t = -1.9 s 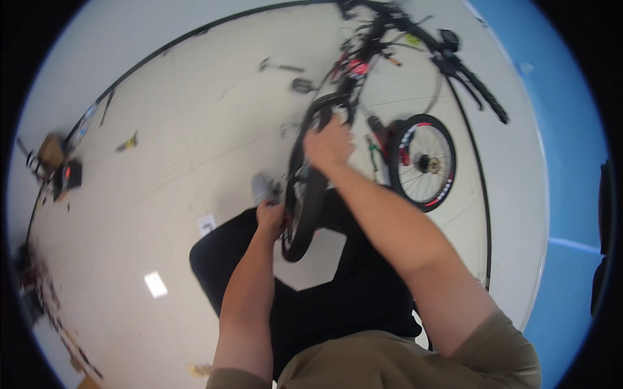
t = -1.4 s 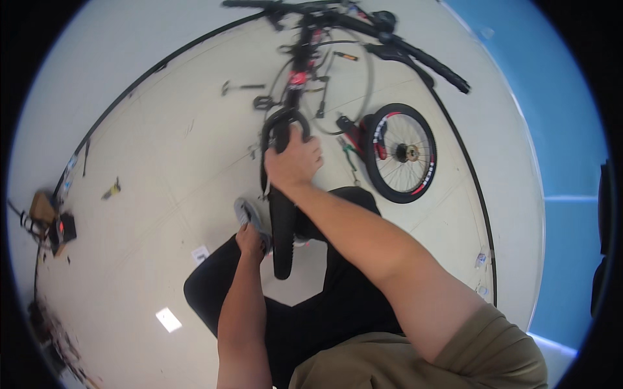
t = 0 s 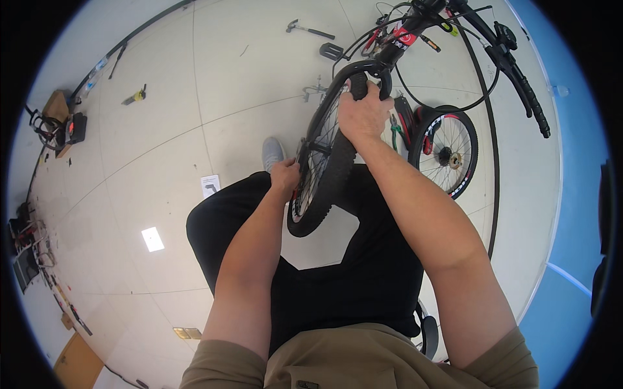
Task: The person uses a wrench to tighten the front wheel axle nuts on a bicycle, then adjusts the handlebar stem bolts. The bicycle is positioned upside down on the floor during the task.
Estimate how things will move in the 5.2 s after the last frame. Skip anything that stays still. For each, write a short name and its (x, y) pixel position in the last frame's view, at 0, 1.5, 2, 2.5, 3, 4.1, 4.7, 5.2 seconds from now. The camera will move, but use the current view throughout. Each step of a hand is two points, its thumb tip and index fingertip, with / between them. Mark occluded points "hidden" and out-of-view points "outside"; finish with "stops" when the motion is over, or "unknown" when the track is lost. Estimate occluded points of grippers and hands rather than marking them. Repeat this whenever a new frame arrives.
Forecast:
adjustable wrench: (296, 159) (291, 168) (291, 162) (289, 160) (293, 163) (286, 163) (286, 149) (290, 146)
left hand: (295, 164)/(295, 160) (294, 173)/(288, 171) (287, 178)/(285, 179) (287, 169)/(282, 175) (292, 171)/(288, 173) (289, 183)/(282, 183) (277, 163)/(274, 153) (285, 155)/(281, 155)

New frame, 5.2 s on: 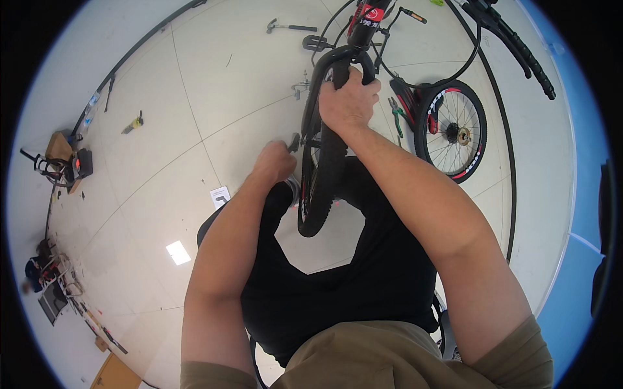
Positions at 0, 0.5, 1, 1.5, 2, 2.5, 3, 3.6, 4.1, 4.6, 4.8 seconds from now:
black and red bicycle: (358, 42) (356, 40) (355, 41) (350, 41) (349, 41) (350, 39) (346, 38) (347, 37) (353, 38) (371, 43) (369, 39)
adjustable wrench: (291, 147) (295, 147) (294, 166) (292, 162) (284, 151) (286, 149) (290, 144) (292, 147) (294, 161) (307, 165) (303, 154)
left hand: (286, 157)/(284, 157) (292, 164)/(287, 159) (294, 185)/(291, 185) (294, 175)/(290, 177) (279, 166)/(276, 168) (276, 162)/(276, 165) (284, 160)/(281, 164) (290, 166)/(285, 166) (295, 177)/(291, 176) (301, 163)/(307, 165) (303, 146)/(305, 152)

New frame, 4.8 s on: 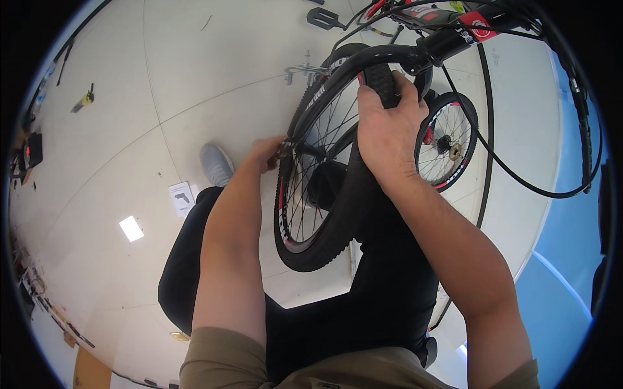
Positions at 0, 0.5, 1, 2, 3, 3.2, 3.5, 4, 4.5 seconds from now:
black and red bicycle: (428, 53) (425, 51) (410, 42) (410, 40) (410, 40) (414, 41) (415, 40) stops
adjustable wrench: (282, 148) (289, 117) (267, 141) (269, 166) (262, 156) (269, 154) (267, 139) (269, 131) (262, 144)
left hand: (285, 139)/(284, 146) (297, 98)/(297, 92) (275, 143)/(280, 137) (255, 204)/(253, 204) (265, 158)/(267, 166) (277, 154)/(279, 165) (284, 130)/(282, 142) (288, 132)/(285, 139) (270, 148)/(273, 156)
right hand: (367, 91)/(399, 78) (368, 85)/(399, 74) (358, 83)/(389, 70) (358, 81)/(388, 69) (358, 78)/(388, 67) stops

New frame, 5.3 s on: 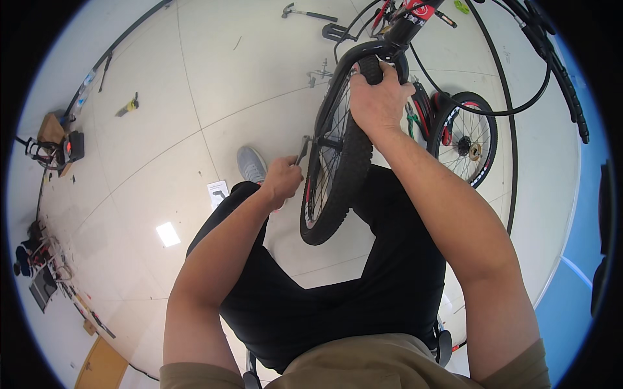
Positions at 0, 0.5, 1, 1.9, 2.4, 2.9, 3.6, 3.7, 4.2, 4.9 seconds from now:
black and red bicycle: (397, 41) (398, 40) (399, 40) (402, 41) (403, 41) (404, 41) (368, 40) (372, 39) (387, 31) (396, 33)
adjustable wrench: (301, 156) (305, 161) (303, 155) (306, 160) (306, 160) (303, 155) (313, 158) (321, 152) (330, 136) (331, 139)
left hand: (296, 171)/(306, 167) (306, 174)/(303, 156) (302, 171)/(301, 153) (304, 174)/(303, 163) (308, 171)/(303, 159) (298, 170)/(298, 167) (348, 172)/(319, 166) (351, 169)/(324, 158) (350, 156)/(322, 137) (353, 156)/(321, 139)

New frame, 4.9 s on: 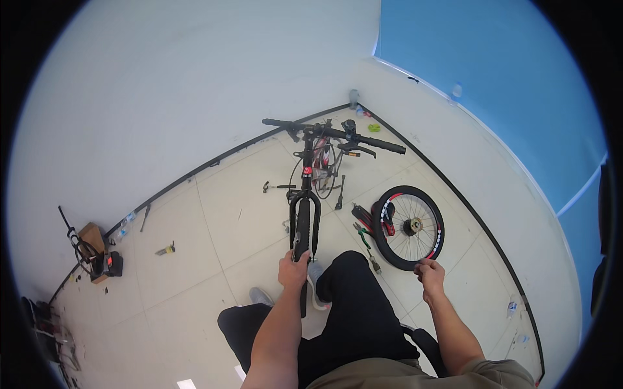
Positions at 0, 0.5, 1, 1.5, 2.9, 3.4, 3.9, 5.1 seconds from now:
black and red bicycle: (307, 183) (301, 183) (301, 185) (303, 186) (302, 183) (300, 182) (305, 184) (259, 225)
adjustable wrench: (296, 248) (292, 252) (293, 258) (295, 259) (407, 152) (384, 148) (397, 151) (355, 215)
left hand: (308, 252)/(292, 252) (304, 254)/(289, 259) (303, 259)/(290, 265) (305, 261)/(292, 266) (308, 263)/(290, 258) (293, 266)/(281, 256) (266, 263)/(260, 258) (200, 296)/(193, 285)
right hand: (421, 265)/(419, 260) (356, 250)/(352, 244) (296, 262)/(302, 262) (294, 263)/(305, 257) (395, 148)/(396, 146) (380, 149)/(379, 146) (390, 154)/(392, 151) (350, 214)/(352, 208)

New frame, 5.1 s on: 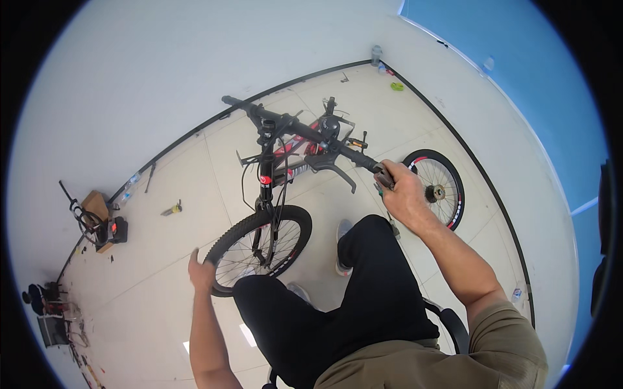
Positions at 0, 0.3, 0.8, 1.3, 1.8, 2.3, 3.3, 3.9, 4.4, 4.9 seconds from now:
black and red bicycle: (273, 183) (263, 190) (275, 175) (277, 177) (285, 172) (286, 174) (288, 178) (296, 179) (294, 184) (280, 196)
adjustable wrench: (386, 179) (379, 180) (389, 174) (402, 175) (429, 206) (388, 219) (385, 175) (389, 152) (360, 146) (352, 153)
left hand: (206, 261)/(198, 249) (262, 202)/(241, 191) (285, 181)/(271, 179) (283, 180)/(279, 179) (289, 179)/(284, 176) (293, 179)/(285, 177) (297, 181)/(289, 180) (304, 183)/(295, 181) (301, 186)/(293, 184) (274, 220)/(264, 205)
right hand: (380, 177)/(383, 169) (371, 180)/(374, 167) (380, 177)/(381, 163) (388, 179)/(397, 157) (423, 197)/(419, 199) (380, 205)/(376, 212) (366, 182)/(370, 178) (377, 156)/(378, 158) (356, 154)/(363, 153) (345, 160)/(353, 157)

